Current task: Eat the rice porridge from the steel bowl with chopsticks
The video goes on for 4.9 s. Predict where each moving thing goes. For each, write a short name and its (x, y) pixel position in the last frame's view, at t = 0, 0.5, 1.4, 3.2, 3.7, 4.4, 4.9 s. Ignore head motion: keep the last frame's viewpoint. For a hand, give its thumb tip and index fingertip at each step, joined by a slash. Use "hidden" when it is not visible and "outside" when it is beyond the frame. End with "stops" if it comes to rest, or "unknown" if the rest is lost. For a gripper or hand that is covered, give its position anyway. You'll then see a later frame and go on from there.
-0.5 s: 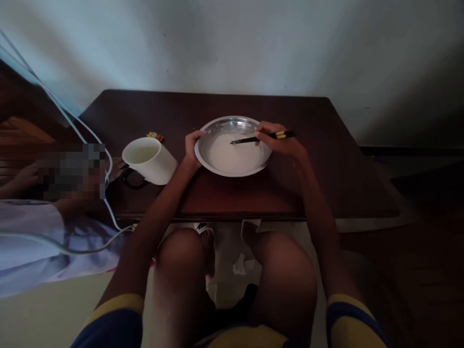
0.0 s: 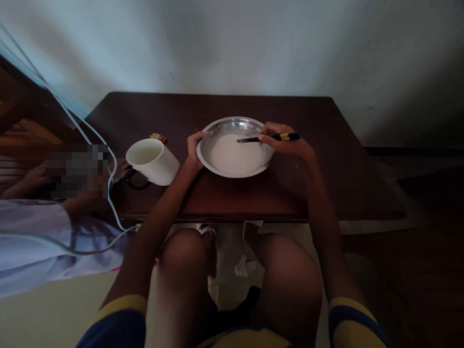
pair of black chopsticks with gold bands: (269, 138) (260, 140) (281, 134) (255, 146) (257, 145) (286, 140) (281, 144)
right hand: (258, 139)/(260, 142) (253, 140)/(253, 143) (269, 131)/(271, 138) (249, 146)/(248, 147) (252, 146)/(250, 147) (270, 139)/(271, 143) (267, 145)/(266, 147)

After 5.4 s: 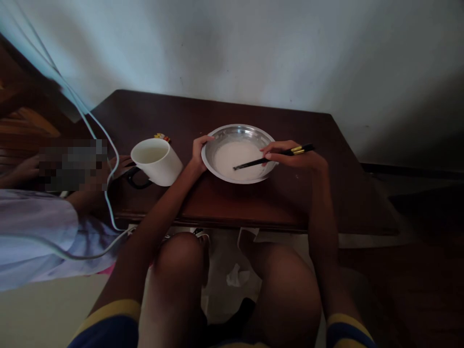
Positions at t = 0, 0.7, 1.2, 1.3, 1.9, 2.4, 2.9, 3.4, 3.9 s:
pair of black chopsticks with gold bands: (273, 158) (292, 151) (282, 157) (270, 158) (288, 149) (292, 150) (295, 150) (290, 154) (279, 156)
right hand: (266, 157)/(263, 159) (275, 149)/(276, 155) (269, 156)/(269, 160) (264, 156)/(264, 159) (272, 148)/(274, 152) (276, 149)/(278, 154) (278, 147)/(281, 153) (275, 150)/(277, 156) (270, 153)/(271, 158)

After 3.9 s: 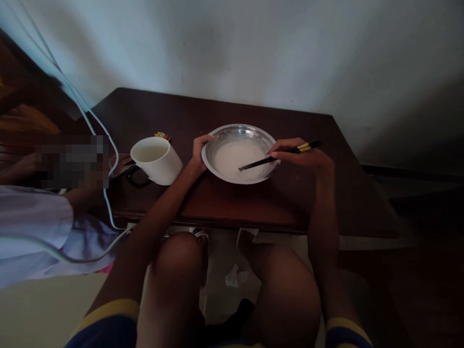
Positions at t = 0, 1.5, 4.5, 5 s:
pair of black chopsticks with gold bands: (280, 157) (276, 152) (290, 147) (293, 146)
right hand: (271, 154)/(271, 158) (267, 149)/(269, 156) (276, 144)/(284, 149) (277, 144)/(282, 150)

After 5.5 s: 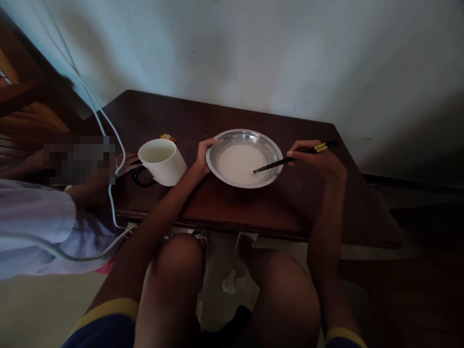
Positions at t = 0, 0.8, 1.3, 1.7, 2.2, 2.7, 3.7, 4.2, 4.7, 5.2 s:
pair of black chopsticks with gold bands: (296, 158) (283, 150) (287, 151) (278, 151) (286, 150) (292, 149) (289, 154) (284, 156) (266, 154) (270, 151)
right hand: (278, 153)/(284, 159) (273, 148)/(277, 153) (276, 147)/(279, 154) (271, 147)/(275, 153) (276, 144)/(279, 151) (279, 141)/(283, 151) (277, 144)/(283, 156) (275, 145)/(280, 156) (268, 147)/(271, 155) (266, 145)/(271, 153)

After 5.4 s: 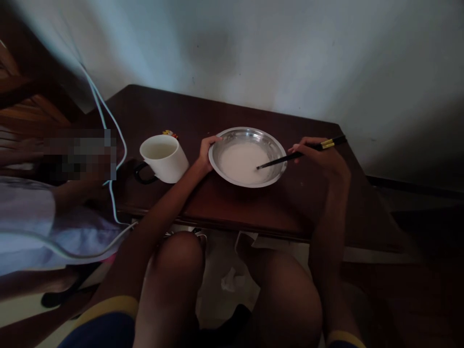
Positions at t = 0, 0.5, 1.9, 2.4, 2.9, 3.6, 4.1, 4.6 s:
pair of black chopsticks with gold bands: (301, 154) (291, 157) (295, 159) (299, 156) (307, 149) (270, 157) stops
right hand: (286, 144)/(290, 155) (278, 149)/(283, 157) (280, 153)/(285, 160) (284, 148)/(288, 157) (293, 136)/(297, 151) (266, 155)/(270, 159) stops

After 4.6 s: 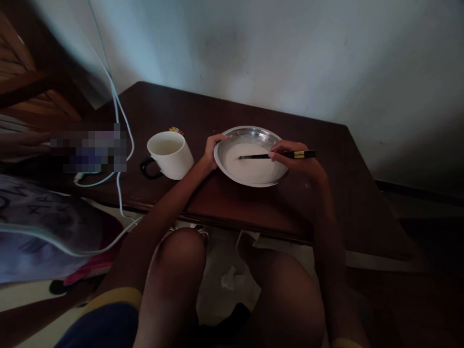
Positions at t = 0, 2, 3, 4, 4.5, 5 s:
pair of black chopsticks with gold bands: (277, 156) (307, 157) (301, 160) (297, 161) (285, 162) (277, 161)
right hand: (272, 154)/(276, 157) (291, 155)/(295, 160) (287, 158)/(290, 162) (284, 159)/(288, 164) (276, 159)/(277, 163) (271, 160)/(271, 163)

